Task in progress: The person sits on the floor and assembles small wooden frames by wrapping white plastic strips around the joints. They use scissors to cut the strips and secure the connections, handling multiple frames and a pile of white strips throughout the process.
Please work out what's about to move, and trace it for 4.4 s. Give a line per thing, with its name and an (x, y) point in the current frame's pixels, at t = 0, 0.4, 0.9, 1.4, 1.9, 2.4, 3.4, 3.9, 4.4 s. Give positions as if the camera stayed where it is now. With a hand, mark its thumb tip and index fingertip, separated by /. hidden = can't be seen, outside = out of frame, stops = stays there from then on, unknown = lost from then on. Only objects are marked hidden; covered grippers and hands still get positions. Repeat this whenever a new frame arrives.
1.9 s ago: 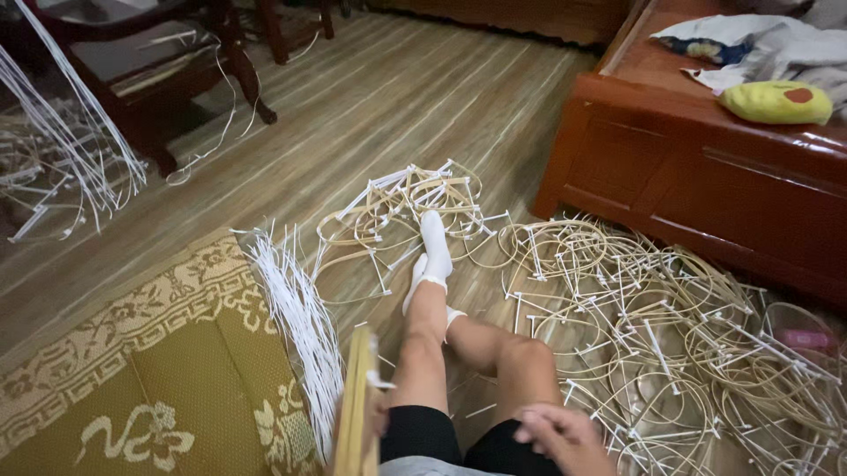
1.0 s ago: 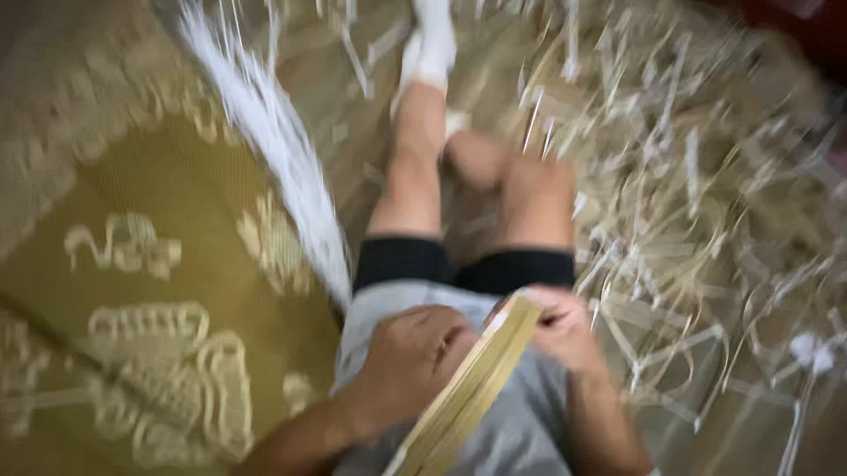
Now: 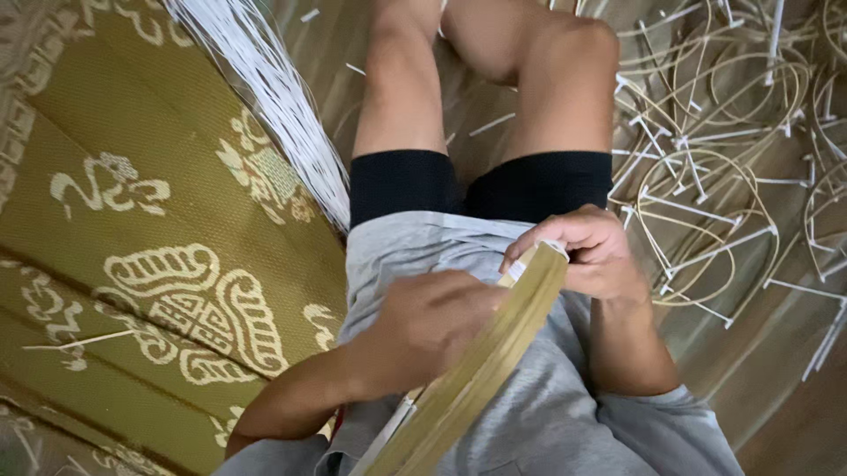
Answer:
arched bamboo frame with white bindings: (466, 370) (463, 366) (464, 367) (452, 365) (437, 367) (434, 365) (418, 366) (419, 364) (426, 363)
left hand: (491, 326)/(497, 296) (498, 321)/(512, 293) (503, 349)/(523, 322) (506, 341)/(533, 313) (496, 331)/(506, 295) (488, 327)/(503, 290) (475, 320)/(503, 300) (484, 308)/(495, 289) (496, 305)/(504, 283)
right hand: (535, 267)/(522, 251) (535, 276)/(519, 257) (538, 286)/(518, 265) (529, 289)/(513, 268) (527, 290)/(514, 268) (527, 290)/(513, 270) (524, 292)/(511, 267) stops

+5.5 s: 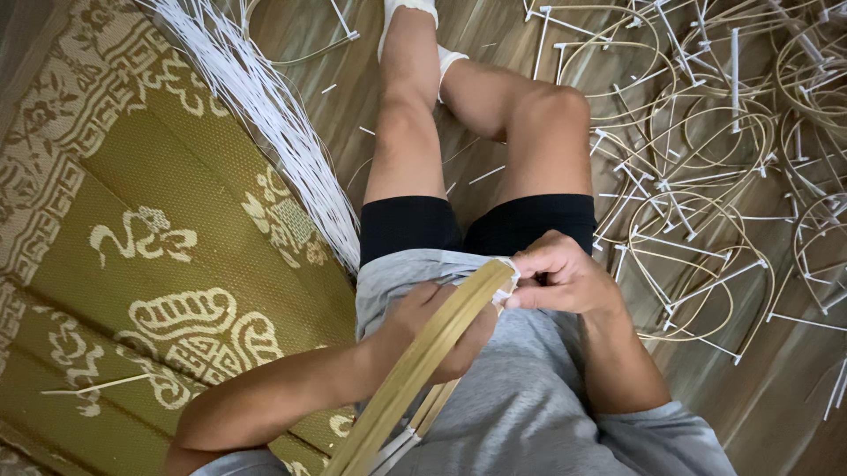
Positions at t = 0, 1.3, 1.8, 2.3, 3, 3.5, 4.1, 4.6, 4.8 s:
arched bamboo frame with white bindings: (413, 370) (404, 368) (396, 370) (389, 365) (382, 362) (433, 372) (458, 376) (468, 369) (461, 366)
left hand: (480, 320)/(486, 303) (482, 320)/(494, 296) (480, 317)/(490, 294) (485, 314)/(492, 287) (503, 298)/(501, 278) (496, 284)/(496, 275) (468, 281)/(483, 283) (473, 272)/(497, 267) (473, 271)/(494, 274)
right hand: (509, 302)/(493, 278) (510, 305)/(493, 280) (508, 306)/(491, 282) (505, 305)/(489, 283) (506, 298)/(487, 258) (503, 297)/(486, 261) (509, 298)/(490, 270) (507, 289)/(493, 264) (522, 284)/(510, 251)

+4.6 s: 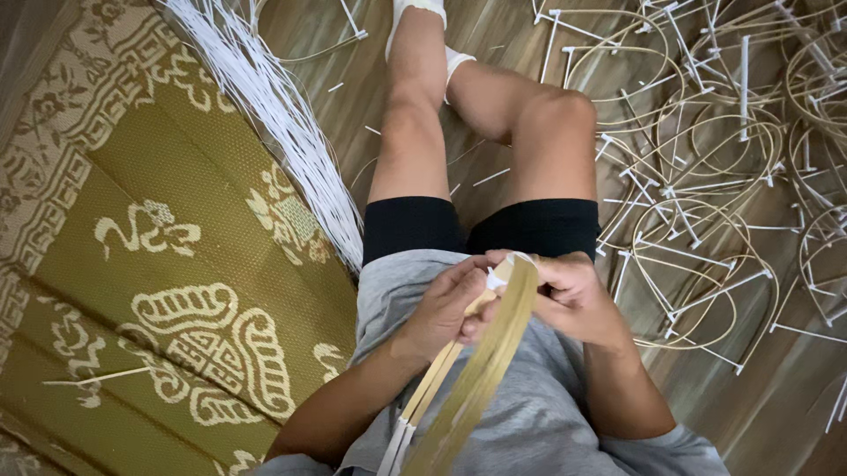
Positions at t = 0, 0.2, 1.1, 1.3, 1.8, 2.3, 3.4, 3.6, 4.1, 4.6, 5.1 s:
arched bamboo frame with white bindings: (470, 370) (463, 366) (405, 314) (419, 316) (497, 330) (512, 345) (516, 354) (515, 354) (513, 350) (482, 349) (503, 355)
black-handled scissors: hidden hidden (604, 297) (604, 310) (596, 350) (529, 302) stops
left hand: (477, 272)/(502, 268) (477, 272)/(498, 275) (428, 234)/(458, 232) (432, 231)/(461, 227) (444, 226)/(474, 240) (460, 247)/(467, 279) (467, 256)/(488, 277) (466, 257)/(484, 279) (471, 258)/(477, 289) (491, 262)/(489, 293) (499, 271)/(501, 298)
right hand: (512, 292)/(498, 265) (527, 286)/(516, 252) (586, 329)/(602, 316) (590, 315)/(607, 316) (559, 364)/(540, 351) (543, 330)/(529, 344) (566, 312)/(552, 345) (559, 315)/(550, 342) (555, 335)/(569, 323) (558, 321)/(574, 308) (536, 319)/(555, 317)

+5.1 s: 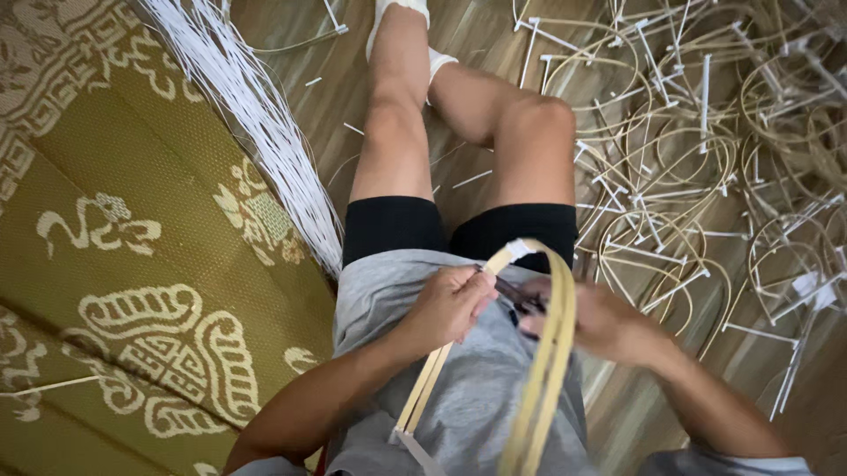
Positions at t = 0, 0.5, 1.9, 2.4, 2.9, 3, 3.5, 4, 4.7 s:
arched bamboo frame with white bindings: (492, 357) (497, 369) (372, 314) (444, 303) (458, 342) (428, 340) (497, 348) (495, 347) (526, 241)
black-handled scissors: (521, 304) (504, 304) (578, 343) (583, 338) (587, 333) hidden hidden hidden hidden
left hand: (489, 273)/(490, 300) (486, 282)/(478, 294) (388, 193)/(414, 199) (416, 193)/(420, 192) (458, 232)/(457, 230) (470, 240)/(466, 229) (470, 236)/(463, 225) (469, 233)/(463, 231) (448, 287)/(471, 294)
right hand: (525, 321)/(542, 319) (482, 306)/(483, 311) (551, 321)/(543, 311) (564, 311)/(561, 303) (555, 257)/(566, 232) (512, 269)/(524, 230) (450, 289)/(444, 276) (453, 299)/(442, 279) (577, 206)/(587, 175)

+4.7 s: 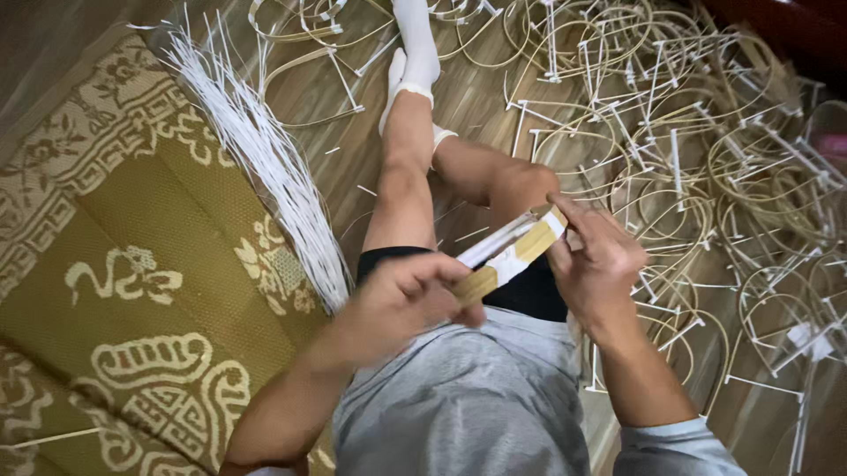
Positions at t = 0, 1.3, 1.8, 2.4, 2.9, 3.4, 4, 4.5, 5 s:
arched bamboo frame with white bindings: (510, 251) (454, 231) (406, 223) (435, 210) (403, 184) (391, 233) (405, 228) (411, 244) (407, 240)
long curled white plastic strip: hidden hidden hidden hidden (275, 239) (187, 231) (187, 218) (199, 246) (199, 246)
left hand: (447, 286)/(466, 293) (411, 252)/(421, 261) (328, 206)/(329, 204) (286, 231)/(283, 235) (280, 234)/(279, 234) (201, 233)/(197, 220) (213, 218)/(214, 207) (277, 234)/(279, 237) (281, 234)/(282, 235)
right hand: (551, 227)/(557, 200) (452, 308)/(445, 289) (397, 256)/(386, 256) (439, 225)/(429, 226) (402, 240)/(394, 231) (394, 294)/(387, 271) (445, 261)/(443, 237) (473, 236)/(475, 224) (460, 234)/(460, 223)

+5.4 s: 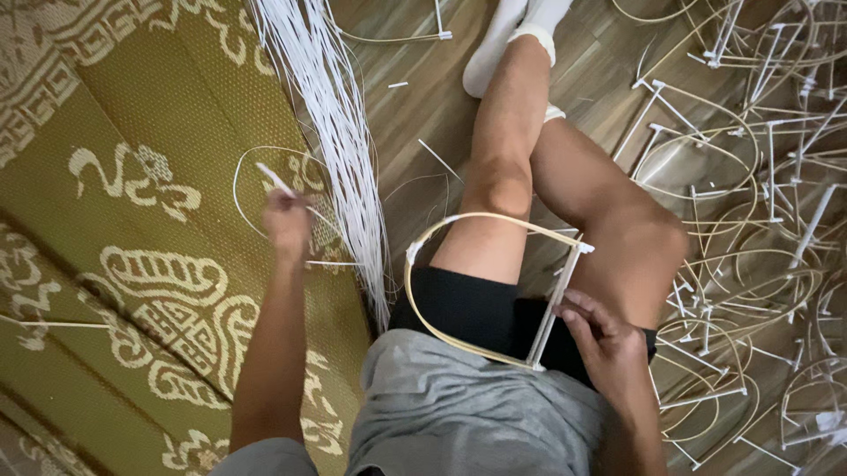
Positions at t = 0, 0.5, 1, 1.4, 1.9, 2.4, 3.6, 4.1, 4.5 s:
arched bamboo frame with white bindings: (492, 288) (498, 295) (498, 295) (501, 321) (513, 376) (562, 434) (566, 424) (572, 436) (600, 464)
short white plastic strip: (291, 196) (325, 319) (524, 436) (514, 422) outside outside outside outside outside
left hand: (302, 193)/(306, 190) (285, 315)/(315, 338) (372, 338)/(373, 345) (443, 339)/(456, 347) (494, 468)/(502, 469) outside outside outside outside
right hand: (567, 315)/(568, 296) (601, 364)/(623, 326) (560, 455)/(553, 442) (572, 460)/(554, 451) outside outside outside outside outside

